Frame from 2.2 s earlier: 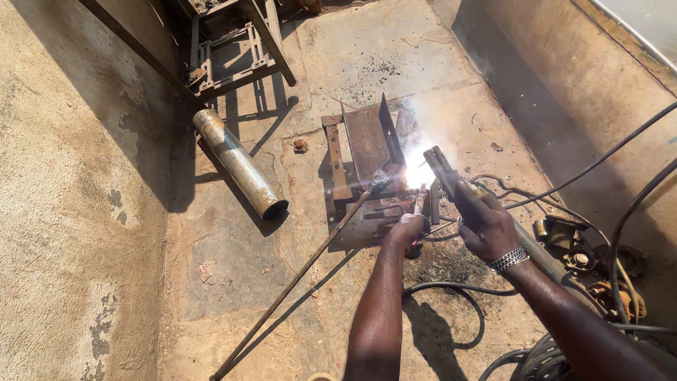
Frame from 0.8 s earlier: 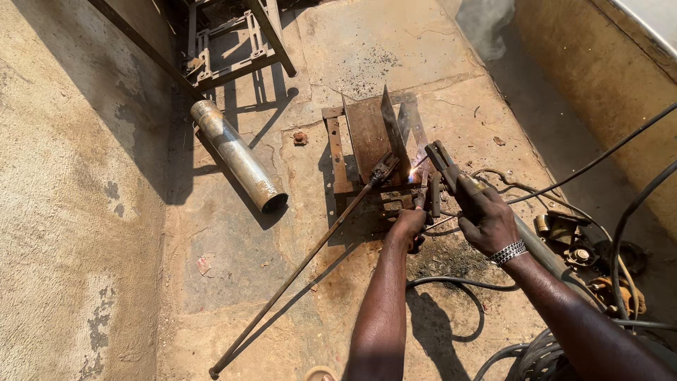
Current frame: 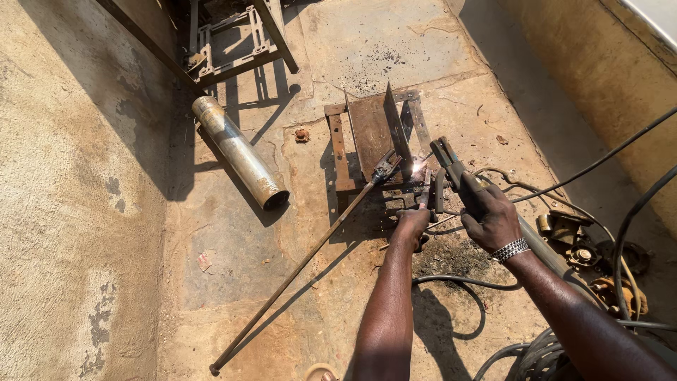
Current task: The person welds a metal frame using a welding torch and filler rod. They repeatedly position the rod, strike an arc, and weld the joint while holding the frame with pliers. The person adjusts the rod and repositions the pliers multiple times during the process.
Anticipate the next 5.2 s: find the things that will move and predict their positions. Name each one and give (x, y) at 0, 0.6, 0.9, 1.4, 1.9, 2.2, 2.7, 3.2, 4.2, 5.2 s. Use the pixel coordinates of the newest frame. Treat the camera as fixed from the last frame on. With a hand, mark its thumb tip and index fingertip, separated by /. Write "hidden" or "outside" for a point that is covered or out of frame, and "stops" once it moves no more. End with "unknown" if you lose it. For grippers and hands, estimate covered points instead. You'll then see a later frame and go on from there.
left hand: (425, 217)/(401, 217) (427, 205)/(406, 217) (431, 209)/(408, 217) (431, 210)/(409, 217) (428, 210)/(413, 218) (428, 207)/(430, 219) (430, 210)/(428, 219) (438, 209)/(429, 218) (437, 214)/(425, 220) (436, 220)/(399, 218)

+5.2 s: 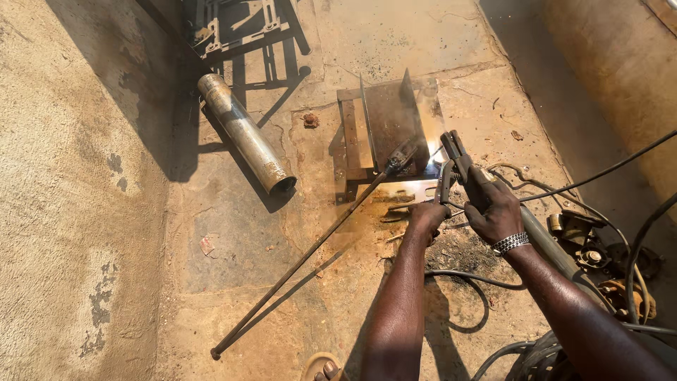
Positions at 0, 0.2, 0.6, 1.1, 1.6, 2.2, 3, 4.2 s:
welding electrode holder with rod: (468, 171) (467, 172) (470, 171) (468, 172) (471, 169) (562, 149) (653, 210) (628, 240)
pink-handled pliers: (439, 190) (440, 191) (440, 190) (439, 191) (440, 191) (442, 192) (429, 261) (447, 273)
small bent metal piece: hidden hidden hidden hidden hidden hidden (462, 247) (454, 265)
left hand: (447, 216)/(407, 211) (449, 212)/(436, 214) (448, 212)/(427, 215) (447, 216)/(407, 208) (447, 215)/(406, 208) (446, 221)/(421, 204) (432, 286)/(427, 280) (467, 288)/(465, 283)
right hand: (467, 206)/(475, 165) (469, 206)/(477, 165) (470, 206)/(479, 163) (469, 205)/(477, 164) (473, 203)/(482, 162) (542, 198)/(580, 152) (640, 233)/(657, 196) (636, 219)/(616, 230)

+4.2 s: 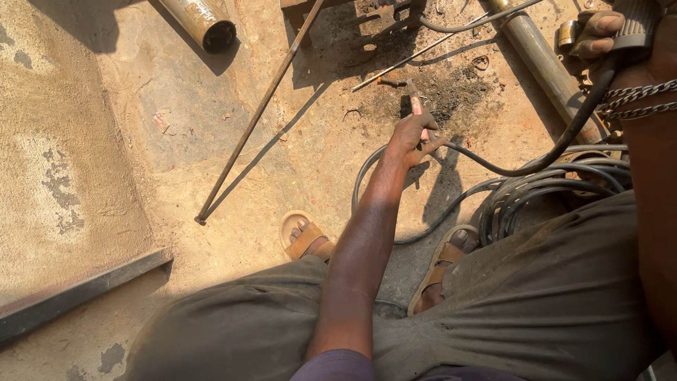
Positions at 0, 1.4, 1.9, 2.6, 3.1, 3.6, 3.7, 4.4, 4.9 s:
welding electrode holder with rod: (635, 23) (615, 7) (598, 12) (586, 14) outside outside outside outside outside
pink-handled pliers: (415, 111) (376, 123) (361, 116) (363, 109) (356, 127) (403, 16) (398, 6) (386, 16) (386, 24)
small bent metal piece: (391, 83) (391, 83) (391, 83) (391, 83) (375, 94) outside outside outside outside
left hand: (435, 124)/(434, 120) (374, 146)/(370, 145) (354, 142)/(349, 135) (364, 140)/(344, 122) (352, 143)/(341, 132) (392, 72)/(388, 40) (396, 55)/(384, 23) (388, 56)/(382, 43) (389, 58)/(381, 44)
right hand: outside/(622, 11) outside outside outside outside outside outside outside outside

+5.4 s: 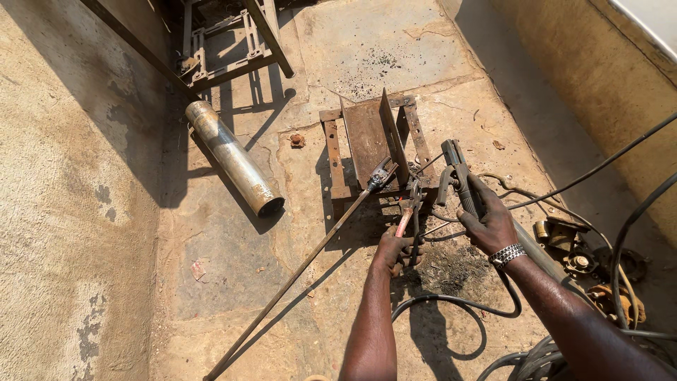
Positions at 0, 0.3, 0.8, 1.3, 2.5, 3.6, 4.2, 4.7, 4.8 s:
left hand: (413, 240)/(405, 226) (416, 240)/(408, 225) (422, 243)/(414, 224) (419, 244)/(406, 224) (419, 243)/(421, 230) (422, 244)/(421, 229) (424, 246)/(413, 232) stops

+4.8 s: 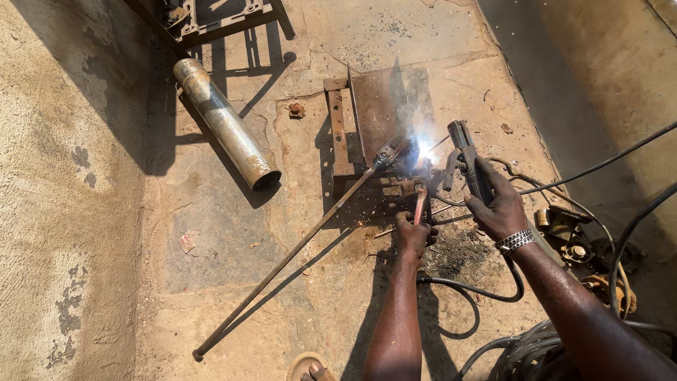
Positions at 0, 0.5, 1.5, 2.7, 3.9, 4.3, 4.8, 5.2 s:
right hand: (467, 201)/(481, 156) (462, 199)/(479, 157) (462, 199)/(476, 156) (463, 199)/(476, 157) (457, 200)/(471, 158) stops

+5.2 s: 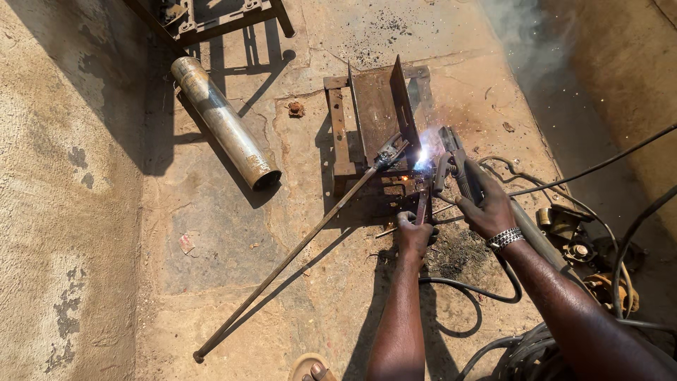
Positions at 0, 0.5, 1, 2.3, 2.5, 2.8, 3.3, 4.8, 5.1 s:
welding electrode holder with rod: (460, 165) (460, 166) (458, 166) outside outside (655, 241) (661, 257) (525, 287) (525, 287)
pink-handled pliers: (424, 199) (424, 200) (425, 199) (444, 259) (440, 266) (451, 271) stops
left hand: (431, 227)/(416, 216) (430, 227)/(416, 215) (430, 228)/(416, 215) (440, 278)/(438, 267) (436, 288)/(431, 267) (440, 287)/(434, 264) (300, 302)/(303, 267) (369, 379)/(361, 359) outside
right hand: (457, 201)/(470, 158) (457, 201)/(470, 159) (456, 201)/(470, 160) (666, 230)/(648, 209) outside/(652, 211) outside/(625, 206) (670, 228)/(600, 199) (546, 223)/(587, 201) (583, 242)/(606, 212)

